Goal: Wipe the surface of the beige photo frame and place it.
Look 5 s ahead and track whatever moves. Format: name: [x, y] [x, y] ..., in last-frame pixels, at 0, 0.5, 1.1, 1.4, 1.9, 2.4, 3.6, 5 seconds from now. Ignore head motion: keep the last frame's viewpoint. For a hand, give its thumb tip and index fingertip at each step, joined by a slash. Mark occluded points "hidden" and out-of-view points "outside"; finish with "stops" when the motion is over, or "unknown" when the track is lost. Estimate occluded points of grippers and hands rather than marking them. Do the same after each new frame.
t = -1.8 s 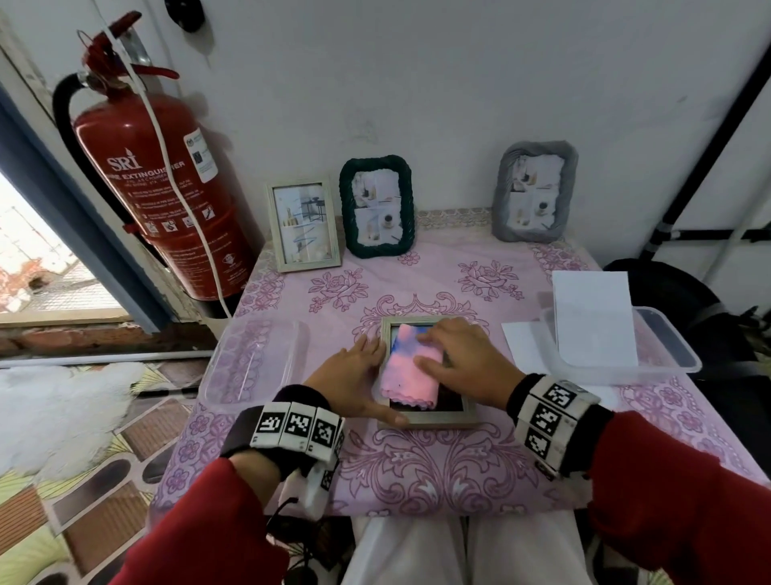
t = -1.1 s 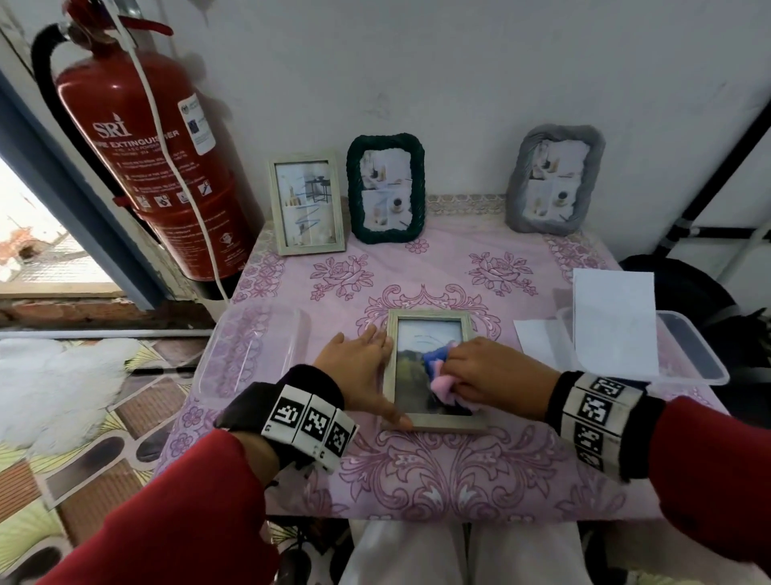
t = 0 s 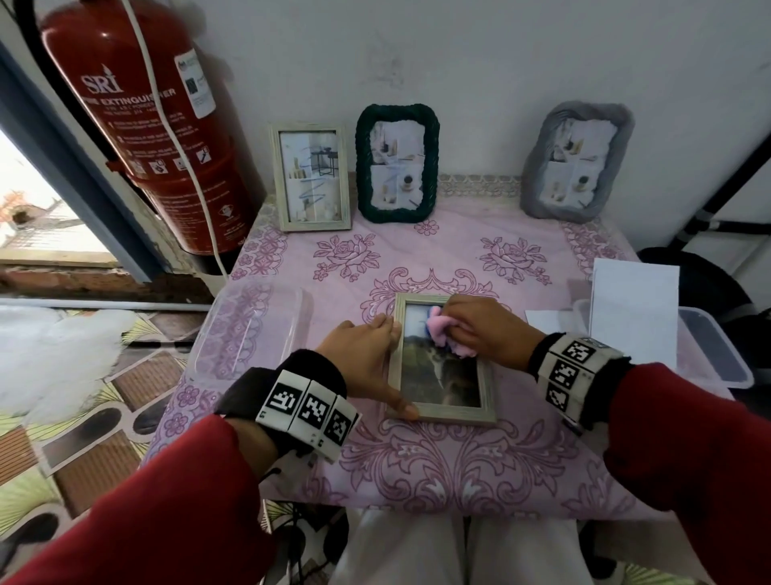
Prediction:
pink and blue cloth: [443, 330] [430, 378] [452, 333] [428, 370] [448, 344] [448, 368] [450, 359] [455, 355]
left hand: [412, 415]/[390, 342] [414, 415]/[394, 338] [414, 416]/[396, 338] [415, 415]/[395, 335] [415, 416]/[396, 340] [415, 416]/[400, 336] [418, 414]/[413, 337] [444, 351]/[430, 322]
right hand: [449, 327]/[447, 334] [443, 388]/[432, 387] [471, 340]/[459, 341] [444, 384]/[429, 386] [463, 354]/[441, 353] [460, 383]/[445, 375] [459, 372]/[450, 372] [463, 331]/[469, 308]

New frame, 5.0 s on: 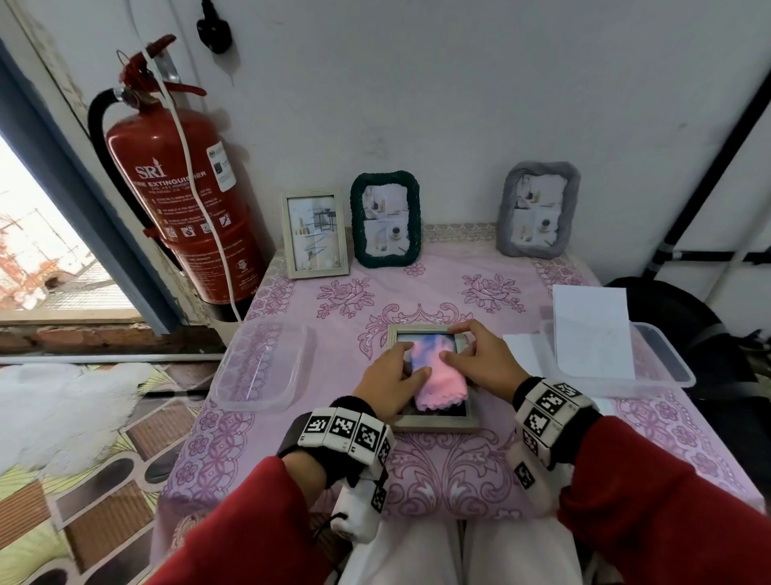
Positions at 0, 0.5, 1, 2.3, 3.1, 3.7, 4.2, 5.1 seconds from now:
pink and blue cloth: [437, 372] [436, 365] [403, 337] [278, 359] [269, 369] stops
beige frame with cat photo: [434, 378] [434, 378] [434, 378] [431, 378] [429, 379] [434, 355] [449, 287] [470, 215]
left hand: [428, 370]/[416, 346] [429, 370]/[421, 336] [392, 356]/[397, 313] [285, 371]/[284, 343] [384, 369]/[380, 341] [403, 352]/[397, 320] [408, 263]/[409, 258] [440, 214]/[438, 207]
right hand: [445, 352]/[449, 333] [451, 353]/[433, 325] [447, 325]/[436, 307] [455, 372]/[462, 340] [454, 370]/[468, 371] [463, 345]/[472, 331] [475, 285]/[493, 259] [484, 225]/[499, 177]

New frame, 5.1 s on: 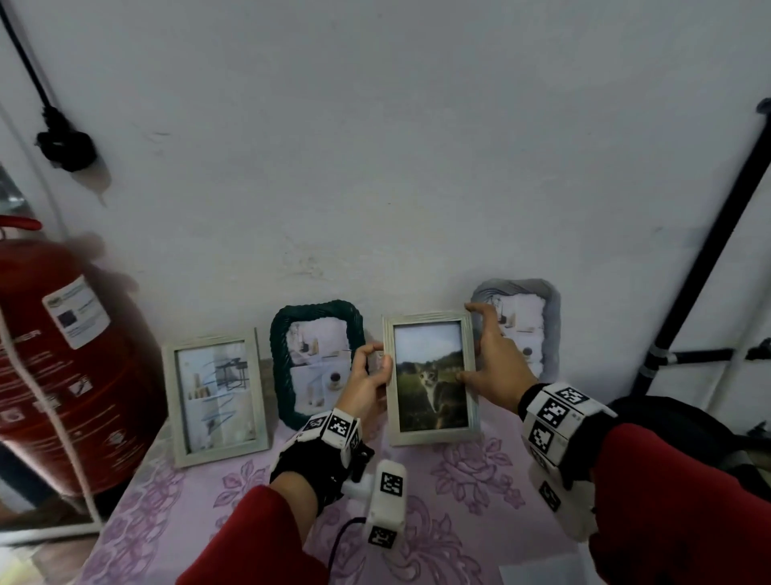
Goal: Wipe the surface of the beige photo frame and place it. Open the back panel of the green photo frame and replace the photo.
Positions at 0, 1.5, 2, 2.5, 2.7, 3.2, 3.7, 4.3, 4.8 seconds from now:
beige frame with cat photo: [430, 378] [427, 395] [428, 403] stops
green photo frame: [318, 362] [318, 362] [319, 364] [318, 360] [308, 342] [272, 382] [343, 577] outside outside
rounded photo insert with white back: [319, 363] [319, 363] [319, 364] [317, 363] [308, 345] [271, 389] [343, 582] outside outside
left hand: [391, 359]/[387, 347] [326, 347]/[317, 335] [279, 331]/[266, 307] [282, 331]/[270, 324] [270, 325]/[257, 317] [213, 364]/[190, 332] outside/[258, 539] outside outside
right hand: [451, 373]/[464, 309] [431, 336]/[424, 302] [347, 317]/[355, 301] [344, 323]/[349, 300] [342, 317]/[349, 298] [350, 323]/[348, 293] [419, 546]/[414, 456] outside outside

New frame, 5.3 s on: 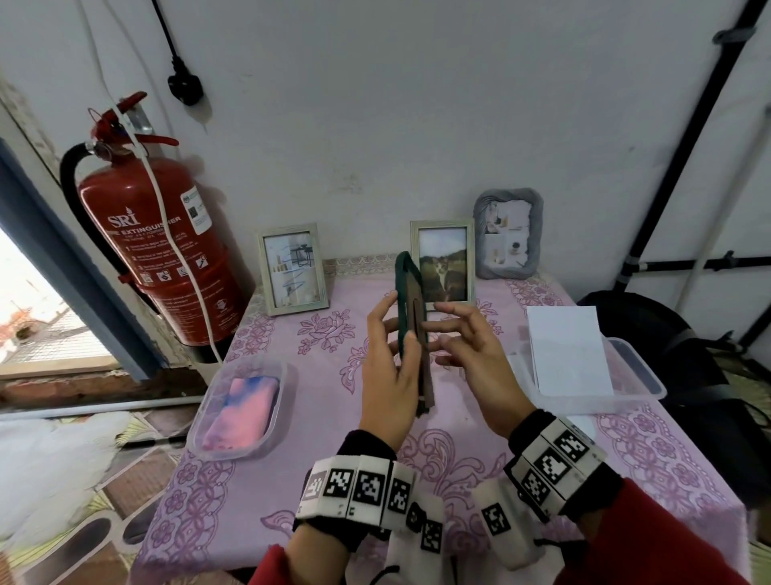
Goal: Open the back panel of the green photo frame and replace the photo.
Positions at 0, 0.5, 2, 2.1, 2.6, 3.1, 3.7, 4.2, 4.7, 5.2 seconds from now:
green photo frame: [410, 332] [420, 366] [416, 415] [417, 415] [419, 420] [418, 420] [418, 418] stops
brown back panel: [419, 338] [420, 367] [414, 414] stops
left hand: [412, 329]/[399, 293] [367, 356]/[372, 331] [364, 379]/[362, 363] [370, 371]/[369, 359] [381, 368]/[374, 366] [375, 368]/[373, 363] [368, 368]/[371, 360] [369, 368]/[373, 360] [363, 378]/[366, 363] [374, 422]/[357, 396]
right hand: [441, 335]/[433, 307] [450, 362]/[460, 335] [439, 368]/[443, 353] [434, 363]/[437, 352] [429, 362]/[436, 358] [432, 362]/[437, 356] [438, 364]/[436, 356] [444, 364]/[437, 357] [448, 357]/[438, 357] [450, 414]/[459, 383]

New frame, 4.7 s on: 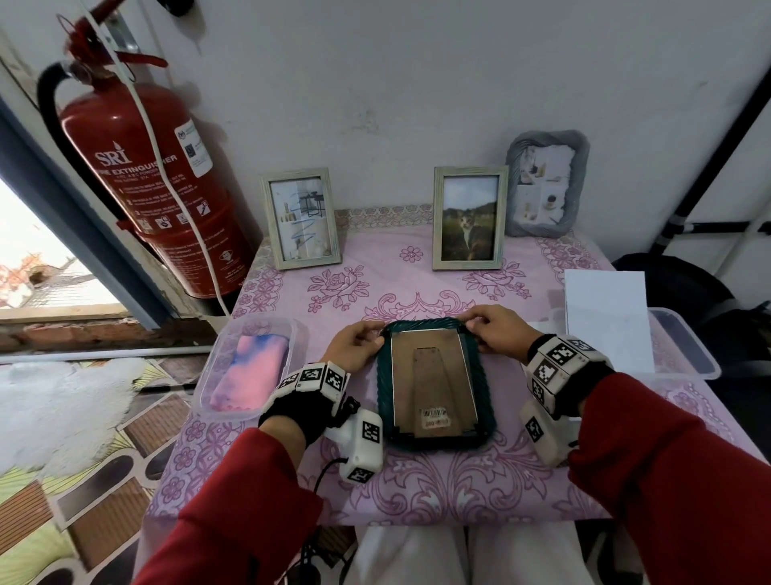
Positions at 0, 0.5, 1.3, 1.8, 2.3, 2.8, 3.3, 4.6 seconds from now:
brown back panel: [432, 382] [432, 382] [431, 381] [433, 380] [434, 380] [443, 374] [398, 377] [334, 384]
left hand: [378, 340]/[380, 324] [389, 388]/[371, 359] [397, 421]/[394, 377] [393, 418]/[393, 375] [426, 389]/[414, 378] [432, 384]/[422, 373] [384, 383]/[368, 353] [385, 376]/[383, 369]
right hand: [470, 322]/[459, 321] [471, 383]/[482, 350] [472, 416]/[471, 358] [476, 411]/[473, 356] [473, 385]/[465, 351] [478, 378]/[466, 355] [477, 385]/[466, 354] [476, 386]/[466, 356]

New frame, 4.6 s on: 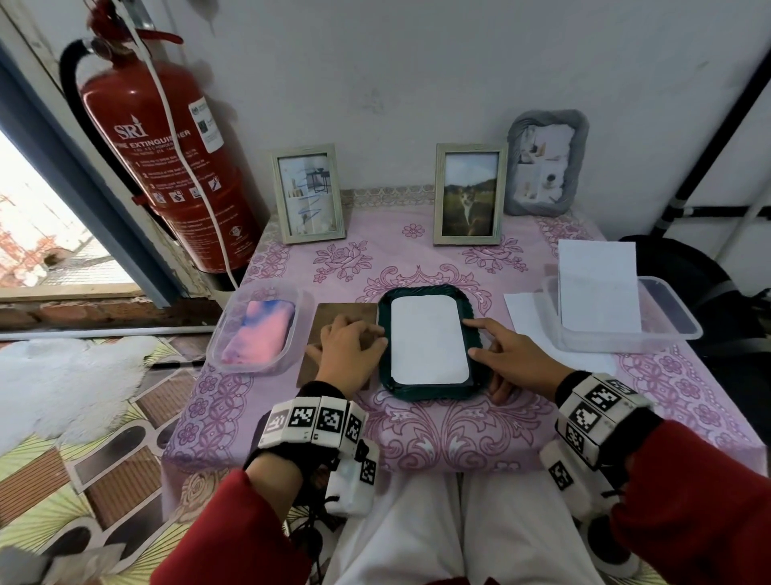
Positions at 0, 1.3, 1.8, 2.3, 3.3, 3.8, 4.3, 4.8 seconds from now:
rounded photo insert with white back: [429, 339] [409, 323] [433, 312] [513, 328] [527, 309] stops
left hand: [384, 337]/[383, 332] [379, 329]/[376, 315] [404, 323]/[396, 308] [477, 335]/[467, 321] [418, 327]/[419, 312] [402, 345]/[398, 324] [401, 337]/[393, 315] [399, 336]/[390, 318]
right hand: [471, 348]/[462, 321] [467, 350]/[461, 321] [500, 332]/[494, 309] [591, 335]/[574, 325] [507, 330]/[498, 321] [452, 340]/[460, 322] [471, 320]/[465, 304] [464, 324]/[460, 316]

